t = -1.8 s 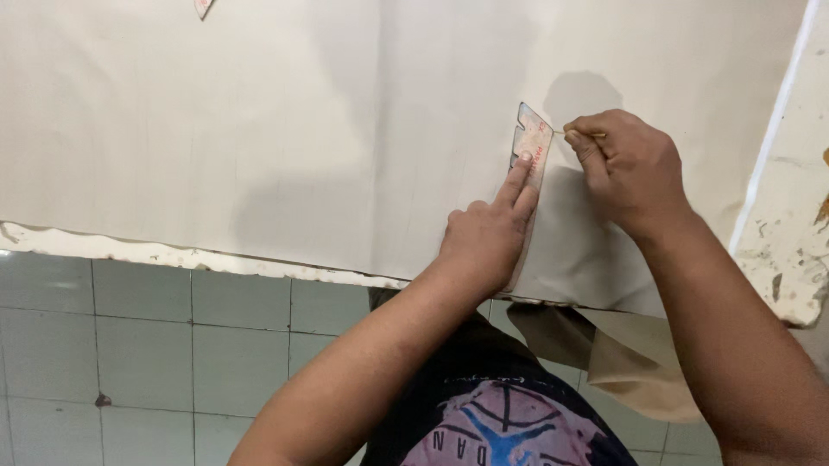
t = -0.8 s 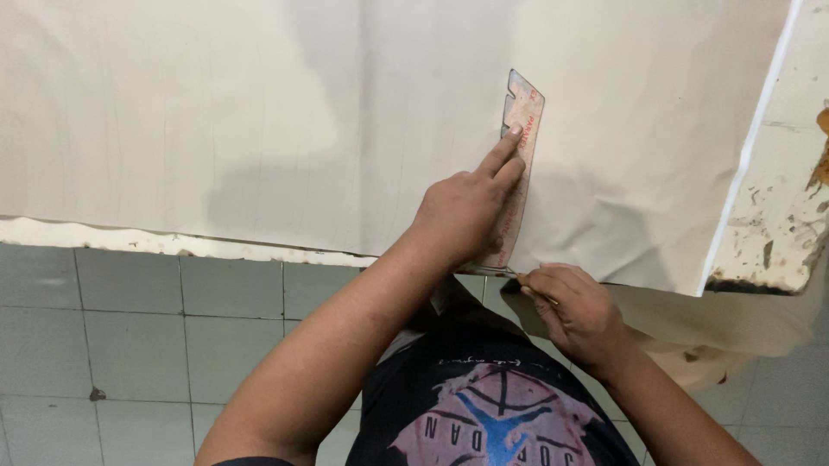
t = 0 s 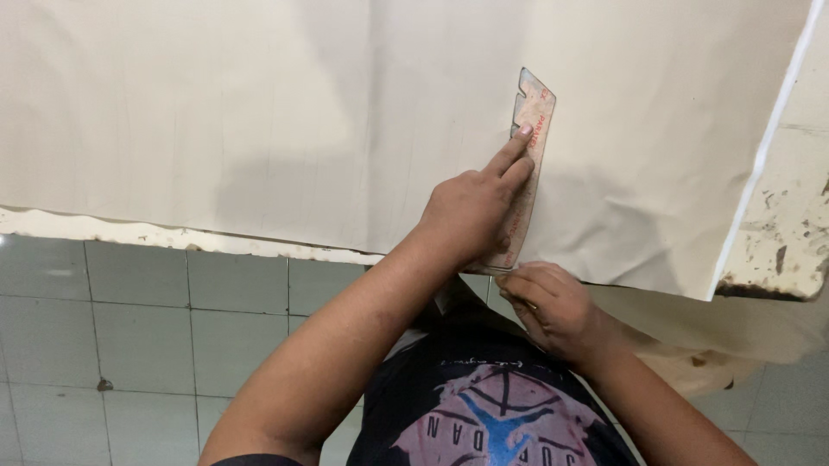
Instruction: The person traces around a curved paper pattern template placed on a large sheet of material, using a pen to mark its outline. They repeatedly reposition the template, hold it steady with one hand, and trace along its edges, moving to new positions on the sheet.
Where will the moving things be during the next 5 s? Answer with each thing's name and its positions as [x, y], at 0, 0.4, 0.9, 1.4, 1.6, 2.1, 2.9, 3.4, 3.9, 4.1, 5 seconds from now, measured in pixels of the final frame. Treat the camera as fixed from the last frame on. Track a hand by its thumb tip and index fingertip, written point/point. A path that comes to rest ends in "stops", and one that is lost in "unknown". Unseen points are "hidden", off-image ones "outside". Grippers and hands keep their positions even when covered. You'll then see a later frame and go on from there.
notched paper template with slanted tip: [526, 168] [526, 168] [526, 168] [498, 173] [477, 178] [280, 149] [286, 153] [286, 151] [286, 153] stops
thin gold pen: [518, 295] [523, 281] [529, 265] [533, 250] [549, 231] [565, 265] [538, 284] [568, 211] [551, 101] [539, 84] [536, 70]
left hand: [491, 243]/[524, 162] [490, 226]/[521, 162] [492, 226]/[515, 165] [476, 238]/[470, 209] [463, 230]/[466, 208] [254, 178]/[254, 179] [252, 182]/[246, 184] [252, 187]/[243, 186] [249, 194]/[241, 195] [249, 196]/[242, 199] [248, 192]/[240, 192]
right hand: [507, 294]/[507, 282] [491, 279]/[494, 270] [527, 257]/[527, 253] [530, 238]/[507, 230] [535, 236]/[516, 223] [548, 258]/[538, 251] [510, 272]/[513, 267] [542, 202]/[544, 189] [528, 94]/[531, 84] [512, 84]/[516, 74] [526, 69]/[518, 49]

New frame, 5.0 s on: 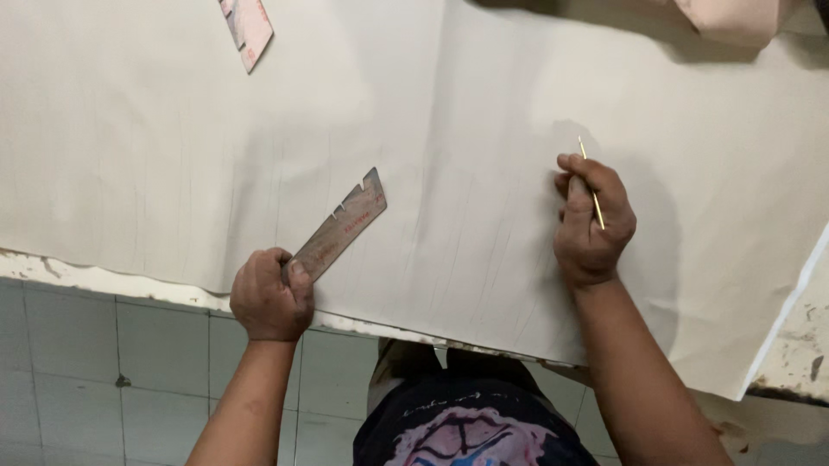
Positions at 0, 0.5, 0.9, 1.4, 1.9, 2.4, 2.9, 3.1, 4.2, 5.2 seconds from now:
notched paper template with slanted tip: [333, 236] [336, 222] [338, 212] [347, 209] [293, 174] outside outside stops
thin gold pen: [591, 184] [590, 172] [643, 304] [634, 277] [427, 252] [424, 262] [448, 248] [452, 246] [459, 248] [610, 299]
tapered paper template with two dark holes: hidden hidden hidden hidden hidden hidden hidden hidden outside [418, 266]
left hand: [295, 263]/[286, 260] [298, 258]/[287, 253] [300, 253]/[288, 249] [305, 248]/[297, 246] [245, 238]/[252, 220] [171, 64]/[179, 49] outside outside outside [381, 292]/[389, 285]
right hand: [581, 180]/[574, 162] [582, 173]/[576, 149] [658, 286]/[627, 277] [627, 289]/[635, 256] [411, 251]/[427, 228] [401, 257]/[421, 235] [418, 250]/[444, 250] [419, 243]/[445, 250] [429, 248]/[447, 259] [421, 301]/[425, 293]

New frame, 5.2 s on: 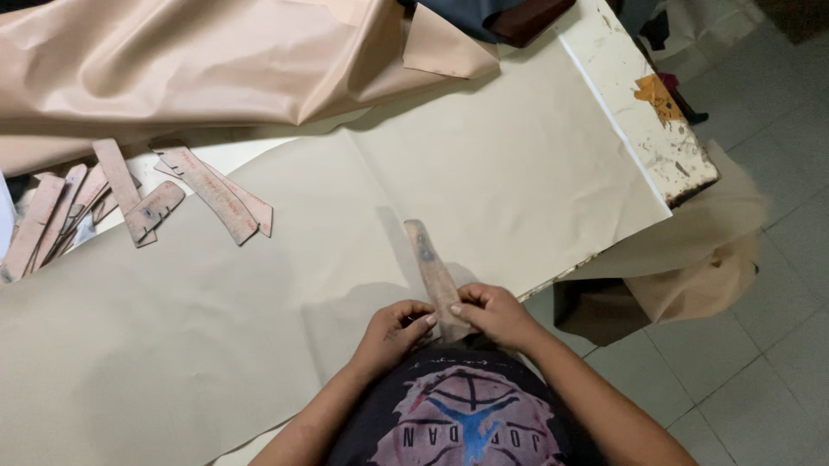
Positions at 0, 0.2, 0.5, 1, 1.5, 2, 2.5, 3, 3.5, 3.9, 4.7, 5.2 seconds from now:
thin gold pen: [558, 226] [583, 216] [612, 204] [572, 231] [579, 239] hidden hidden hidden hidden [560, 199] [544, 197] [533, 174]
tapered paper template with two dark holes: [437, 280] [511, 231] [583, 196] [535, 222] [539, 225] [540, 225] [541, 226] [540, 226] [542, 223] stops
left hand: [428, 319]/[430, 316] [437, 302]/[435, 292] [484, 292]/[480, 281] [538, 285]/[536, 260] [543, 284]/[546, 252] [554, 275]/[546, 251] [556, 271]/[545, 246] [545, 273]/[546, 247] [556, 268]/[552, 239] [571, 272]/[547, 238] [573, 269]/[556, 250] [567, 247]/[559, 241]
right hand: [456, 308]/[456, 306] [525, 255]/[525, 244] [594, 220]/[600, 214] [565, 242]/[560, 233] [575, 255]/[562, 229] [578, 262]/[560, 230] [579, 263]/[561, 231] [580, 262]/[561, 230] [581, 258]/[561, 228] [560, 207]/[553, 204] [540, 206]/[537, 202] [527, 178]/[525, 177]

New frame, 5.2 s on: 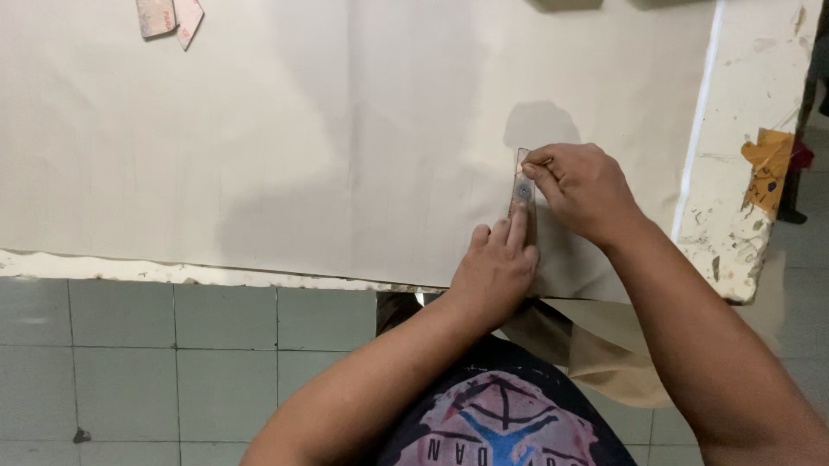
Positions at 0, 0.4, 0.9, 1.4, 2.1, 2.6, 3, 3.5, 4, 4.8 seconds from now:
thin gold pen: [541, 163] [543, 145] [558, 153] [558, 285] [527, 317] [534, 250] [558, 185] [559, 188] [580, 222] [600, 254]
tapered paper template with two dark holes: [523, 215] [523, 215] [523, 215] [523, 215] [523, 215] [523, 215] [523, 215] [523, 215] [523, 221] [564, 224]
left hand: [521, 268]/[519, 256] [518, 263]/[522, 252] [512, 263]/[521, 232] [509, 256]/[524, 221] [509, 240]/[515, 239] [514, 233]/[518, 232] [502, 248]/[523, 223] [501, 243]/[522, 222] [507, 259]/[510, 224] [523, 272]/[519, 213]
right hand: [530, 164]/[530, 161] [534, 148]/[536, 143] [547, 157]/[549, 153] [552, 282]/[553, 275] [517, 315]/[520, 306] [527, 247]/[529, 240] [557, 187]/[556, 180] [552, 184]/[552, 180] [572, 225]/[556, 231] [572, 260]/[570, 258]

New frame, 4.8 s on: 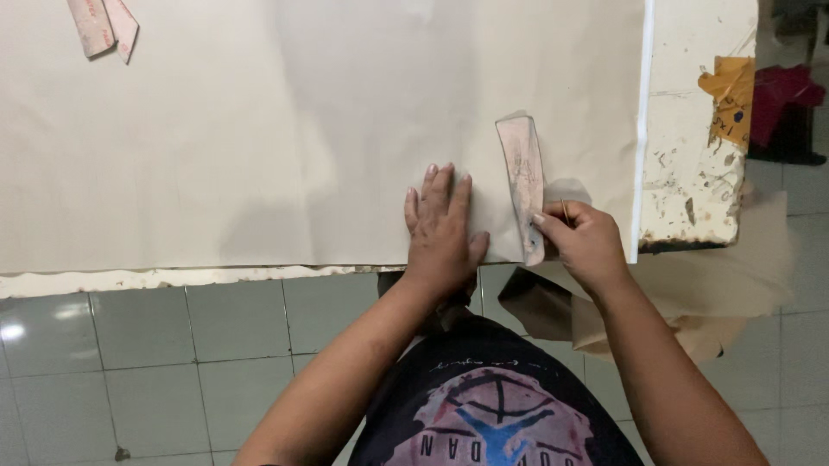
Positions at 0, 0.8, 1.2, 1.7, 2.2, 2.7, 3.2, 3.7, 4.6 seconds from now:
thin gold pen: [565, 211] hidden hidden hidden hidden hidden [552, 198] [516, 190] [515, 106]
left hand: [486, 239]/[471, 178] [501, 252]/[499, 204] [501, 251]/[498, 204] [502, 250]/[498, 204] [502, 250]/[499, 212] [497, 250]/[504, 227] [504, 249]/[508, 226] [512, 258]/[509, 234] [512, 235]/[511, 223]
right hand: [536, 221]/[537, 220] [527, 243]/[529, 206] [526, 242]/[527, 204] [525, 242]/[526, 204] [524, 242]/[525, 202] [524, 243]/[525, 205] [540, 205]/[534, 188] [504, 194]/[507, 189] [506, 110]/[508, 104]

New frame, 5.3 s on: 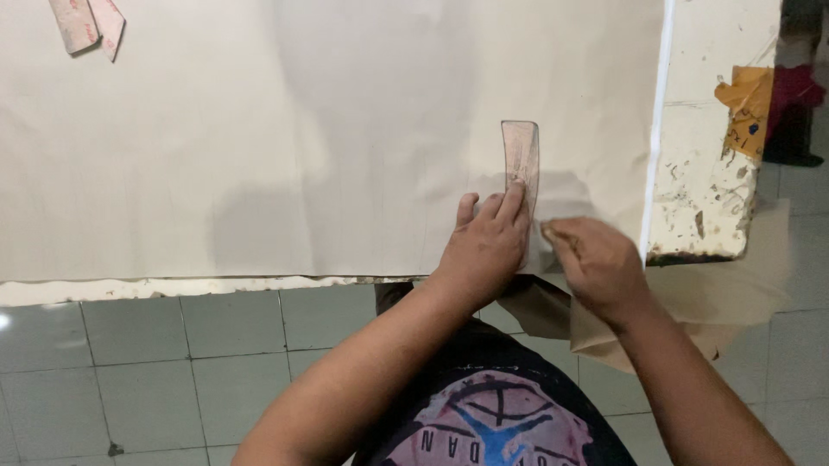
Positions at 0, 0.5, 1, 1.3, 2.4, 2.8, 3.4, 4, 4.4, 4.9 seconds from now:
thin gold pen: [560, 236] [546, 292] [536, 287] [530, 223] [544, 264] [611, 248] [583, 266] [591, 245] stops
tapered paper template with two dark holes: [522, 190] [522, 190] [522, 190] [522, 190] [522, 190] [519, 178] [535, 249] [556, 196] stops
left hand: [512, 237]/[520, 200] [509, 225]/[516, 211] [504, 223]/[513, 215] [504, 203]/[514, 204] [505, 213]/[520, 194] [518, 231]/[496, 182] [512, 231]/[517, 222] [512, 269]/[534, 246] [503, 247]/[507, 238] [535, 268]/[541, 228]
right hand: [550, 233]/[547, 226] [536, 290]/[539, 280] [524, 284]/[525, 274] [524, 223]/[523, 214] [535, 260]/[538, 256] [606, 252]/[590, 246] [573, 275]/[559, 276] [563, 247]/[571, 241] [560, 248]/[572, 244] [559, 249]/[573, 223]

